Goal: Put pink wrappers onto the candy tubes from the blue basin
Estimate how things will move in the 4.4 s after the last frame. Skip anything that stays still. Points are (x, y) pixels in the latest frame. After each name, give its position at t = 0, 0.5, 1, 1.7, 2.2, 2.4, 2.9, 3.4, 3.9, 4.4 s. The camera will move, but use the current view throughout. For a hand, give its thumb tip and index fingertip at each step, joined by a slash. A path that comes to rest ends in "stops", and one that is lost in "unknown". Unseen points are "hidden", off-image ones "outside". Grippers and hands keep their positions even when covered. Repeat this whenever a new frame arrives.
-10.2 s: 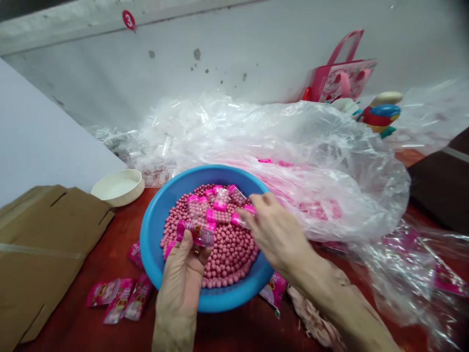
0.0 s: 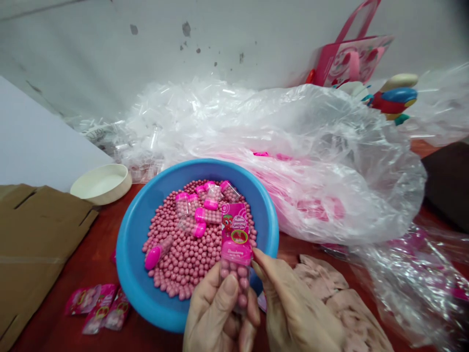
pink printed candy wrapper: (236, 234) (237, 231) (244, 234) (240, 231) (226, 231) (231, 224) (233, 225) (235, 225) (238, 225) (242, 235)
clear candy tube with pink cap: (234, 277) (235, 273) (242, 274) (238, 267) (235, 262) (234, 260) (233, 262) (235, 261) (236, 264) (237, 272)
left hand: (250, 271)/(240, 271) (251, 268)/(243, 268) (254, 272)/(253, 267) unknown
right hand: (259, 276)/(260, 249) (260, 268)/(249, 254) (260, 258)/(256, 261) (264, 254)/(257, 262) (260, 265)/(253, 275) (258, 256)/(250, 259) (251, 261)/(242, 227) (254, 253)/(237, 241) (250, 244)/(243, 224) (241, 256)/(230, 256)

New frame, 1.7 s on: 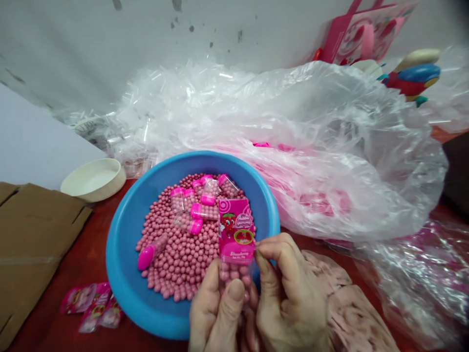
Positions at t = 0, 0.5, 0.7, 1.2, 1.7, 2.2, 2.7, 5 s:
pink printed candy wrapper: (237, 231) (222, 230) (227, 224) (229, 224) (231, 224) (234, 224) (239, 235) (229, 259)
clear candy tube with pink cap: (233, 273) (230, 267) (229, 265) (228, 267) (230, 265) (232, 268) (233, 276) (239, 328)
right hand: (263, 256)/(255, 266) (259, 268)/(251, 281) (257, 258)/(248, 261) (249, 263)/(239, 227) (252, 255)/(234, 241) (248, 246)/(240, 223) (238, 260)/(226, 259) unknown

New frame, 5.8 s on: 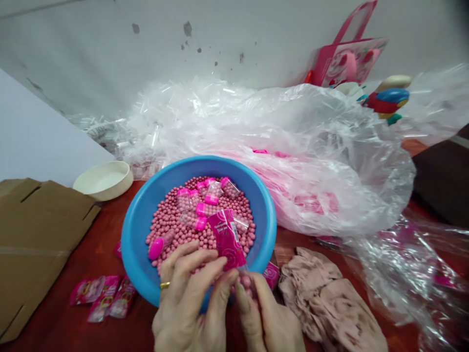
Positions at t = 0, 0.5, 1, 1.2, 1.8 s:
pink printed candy wrapper: (228, 240) (232, 238) (212, 228) (207, 226) (202, 238)
clear candy tube with pink cap: (242, 282) (242, 274) (224, 265) (219, 266) (228, 279)
left hand: (225, 266)/(226, 258) (222, 263)/(240, 258) (209, 248)/(214, 243) (209, 237)/(214, 239) (209, 254)/(219, 251)

